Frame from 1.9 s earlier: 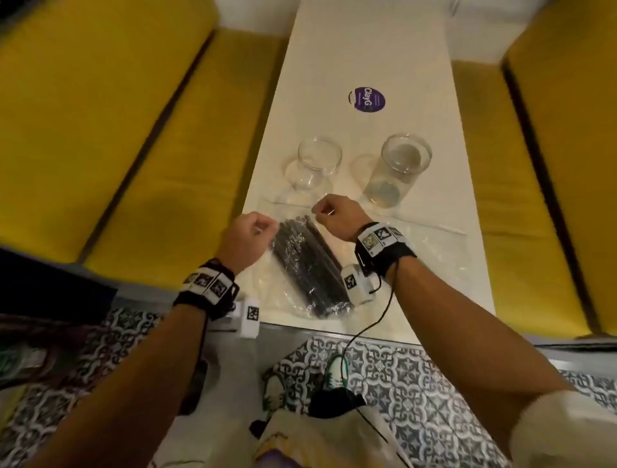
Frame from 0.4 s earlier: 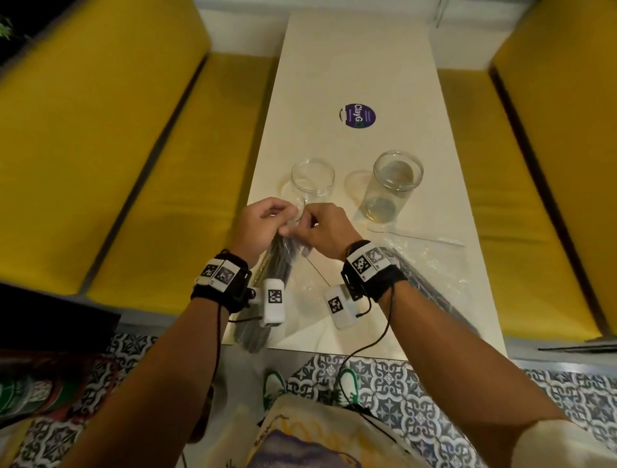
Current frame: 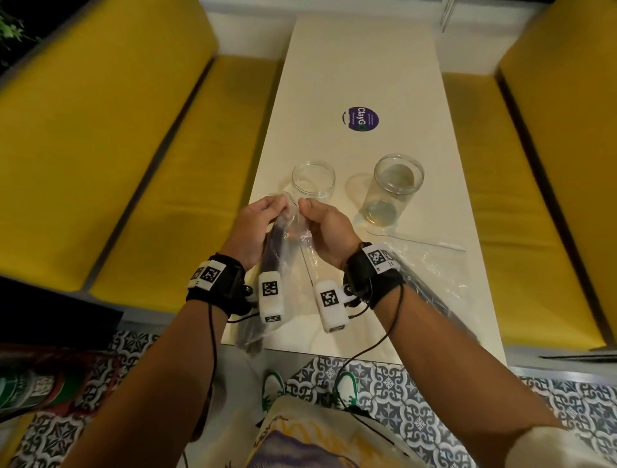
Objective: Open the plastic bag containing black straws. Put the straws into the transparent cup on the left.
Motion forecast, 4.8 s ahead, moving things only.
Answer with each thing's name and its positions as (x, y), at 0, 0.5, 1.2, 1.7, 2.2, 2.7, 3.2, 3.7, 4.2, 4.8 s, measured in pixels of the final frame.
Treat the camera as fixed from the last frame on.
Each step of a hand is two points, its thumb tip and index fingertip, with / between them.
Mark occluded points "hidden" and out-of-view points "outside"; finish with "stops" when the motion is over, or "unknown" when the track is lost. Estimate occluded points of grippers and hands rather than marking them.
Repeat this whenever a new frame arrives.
clear plastic zip bag: (281, 259) (288, 259) (296, 269) (300, 253) (305, 245) (305, 236) (306, 237) (307, 237) (299, 237) (296, 253)
bundle of thick black straws: (272, 262) (282, 259) (296, 278) (297, 262) (307, 256) (308, 243) (309, 247) (309, 245) (304, 239) (294, 239)
left hand: (285, 198)/(295, 212) (291, 205)/(293, 219) (260, 189)/(262, 202) (269, 215)/(263, 198) (263, 185)/(275, 188) (268, 226)/(278, 225) (294, 213)/(276, 199) (295, 216)/(298, 218) (281, 203)/(288, 199) (291, 201)/(297, 207)
right hand: (293, 203)/(290, 210) (306, 205)/(308, 221) (300, 219)/(302, 211) (332, 235)/(341, 214) (301, 241)/(327, 199) (305, 244)/(319, 204) (311, 237)/(321, 204) (317, 232)/(333, 201) (304, 235)/(314, 200) (298, 245)/(303, 220)

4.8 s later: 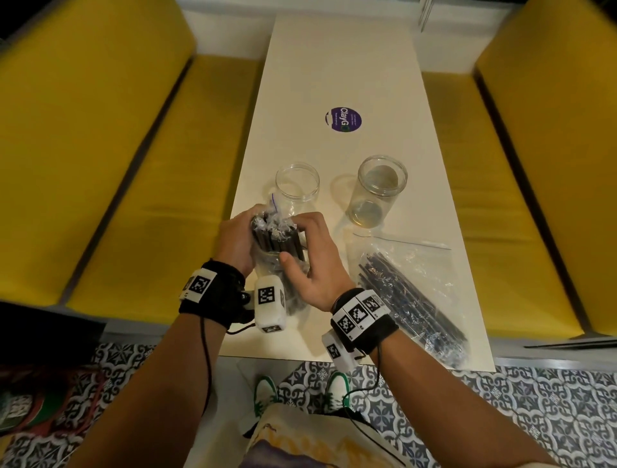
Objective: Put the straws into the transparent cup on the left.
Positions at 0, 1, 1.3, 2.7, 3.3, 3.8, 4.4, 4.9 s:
clear plastic zip bag: (281, 261) (290, 252) (277, 257) (297, 177) (357, 113) (327, 128) (292, 142) (294, 126)
bundle of thick black straws: (280, 246) (295, 240) (279, 248) (283, 195) (348, 133) (330, 150) (300, 159) (299, 143)
left hand: (275, 207)/(281, 212) (264, 194)/(283, 202) (278, 226)/(278, 216) (271, 177)/(288, 183) (308, 204)/(258, 176) (318, 199)/(281, 161) (310, 206)/(279, 173) (320, 199)/(284, 178)
right hand: (283, 252)/(288, 227) (278, 238)/(298, 205) (289, 248)/(296, 210) (302, 159)/(319, 142) (393, 91)/(407, 78) (353, 94)/(359, 89) (285, 112)/(299, 106) (284, 130)/(302, 72)

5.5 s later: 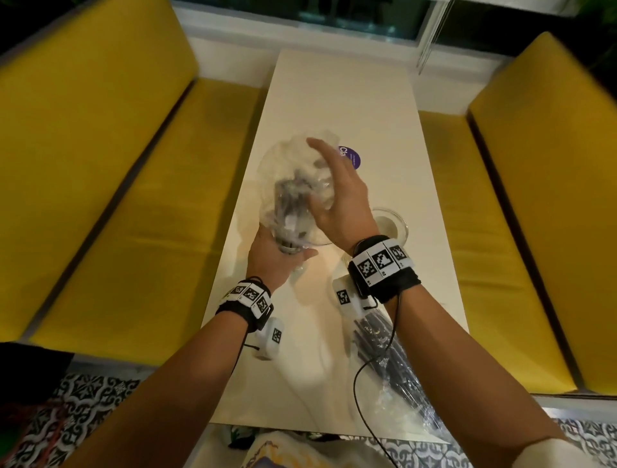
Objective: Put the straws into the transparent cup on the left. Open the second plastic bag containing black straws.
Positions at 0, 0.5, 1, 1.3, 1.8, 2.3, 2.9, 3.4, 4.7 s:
clear plastic zip bag: (297, 185) (335, 165) (291, 333) (294, 336) (264, 315) (286, 300) stops
clear plastic zip bag: (390, 367) (390, 367) (390, 367) (390, 367) (405, 363) (445, 367) (447, 402) (442, 400) (433, 366)
bundle of thin black straws: (395, 367) (395, 367) (395, 367) (395, 367) (384, 355) (405, 356) (394, 389) (383, 376) (393, 354)
left hand: (313, 254)/(282, 229) (312, 257)/(260, 213) (299, 301)/(294, 280) (282, 314)/(292, 299) (307, 306)/(317, 299) (391, 285)/(381, 288) (397, 292)/(406, 302) (398, 288)/(403, 299) (366, 300)/(380, 270)
right hand: (310, 199)/(314, 145) (365, 173)/(377, 122) (301, 307)/(299, 288) (317, 329)/(307, 308) (398, 299)/(387, 286) (405, 287)/(410, 290) (390, 320)/(402, 330) (408, 293)/(396, 310) (463, 322)/(472, 305)

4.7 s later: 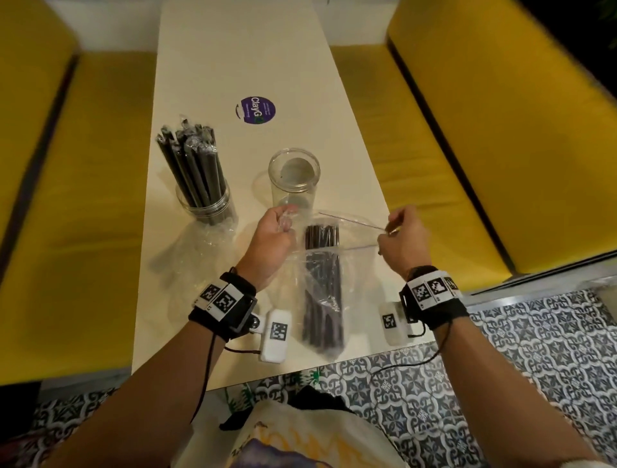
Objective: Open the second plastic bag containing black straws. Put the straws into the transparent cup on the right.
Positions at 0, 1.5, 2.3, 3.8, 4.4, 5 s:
clear plastic zip bag: (328, 280) (325, 250) (338, 247) (313, 227) (360, 179) (360, 103)
bundle of thin black straws: (324, 286) (329, 251) (342, 239) (305, 218) (344, 184) (354, 112)
left hand: (290, 243)/(297, 211) (291, 230)/(296, 227) (309, 225)/(306, 201) (317, 192)/(315, 189) (317, 165)/(333, 162) (281, 200)/(273, 197)
right hand: (385, 239)/(389, 221) (327, 258)/(338, 222) (339, 227)/(355, 208) (327, 211)/(329, 201) (394, 161)/(417, 153) (402, 66)/(418, 51)

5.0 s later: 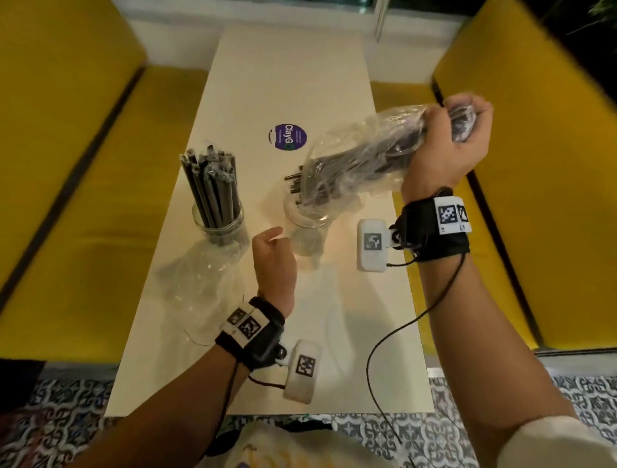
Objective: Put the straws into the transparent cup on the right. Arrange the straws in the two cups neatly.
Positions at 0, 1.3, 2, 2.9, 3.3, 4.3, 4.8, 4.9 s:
clear plastic zip bag: (378, 156) (313, 149) (323, 145) (298, 298) (293, 312) (306, 295) stops
bundle of thin black straws: (376, 159) (317, 156) (315, 190) (315, 190) (315, 190) (309, 185) stops
left hand: (289, 235)/(283, 229) (336, 219)/(297, 194) (336, 222)/(299, 193) (283, 301)/(273, 268) (293, 299)/(297, 283) (333, 220)/(284, 177) (329, 220)/(292, 190) (333, 217)/(294, 190)
right hand: (428, 124)/(446, 113) (311, 138)/(317, 88) (332, 158)/(329, 111) (306, 300)/(313, 278) (326, 296)/(324, 273) (308, 180)/(311, 160) (303, 180)/(303, 164) (314, 155)/(312, 148)

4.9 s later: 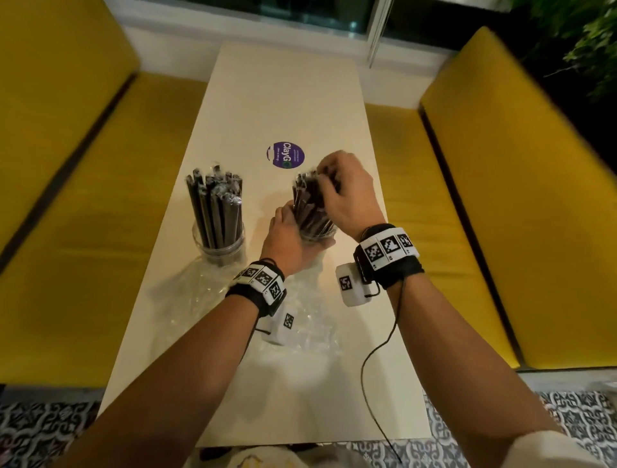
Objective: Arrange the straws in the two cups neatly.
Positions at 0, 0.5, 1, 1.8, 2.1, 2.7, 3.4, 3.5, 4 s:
right hand: (322, 180)/(320, 173) (302, 187)/(303, 180) (297, 183)/(295, 179) (307, 191)/(317, 150) (321, 176)/(313, 168) (321, 162)/(313, 167) (304, 195)/(308, 155) (295, 189)/(301, 154) (317, 173)/(310, 181)

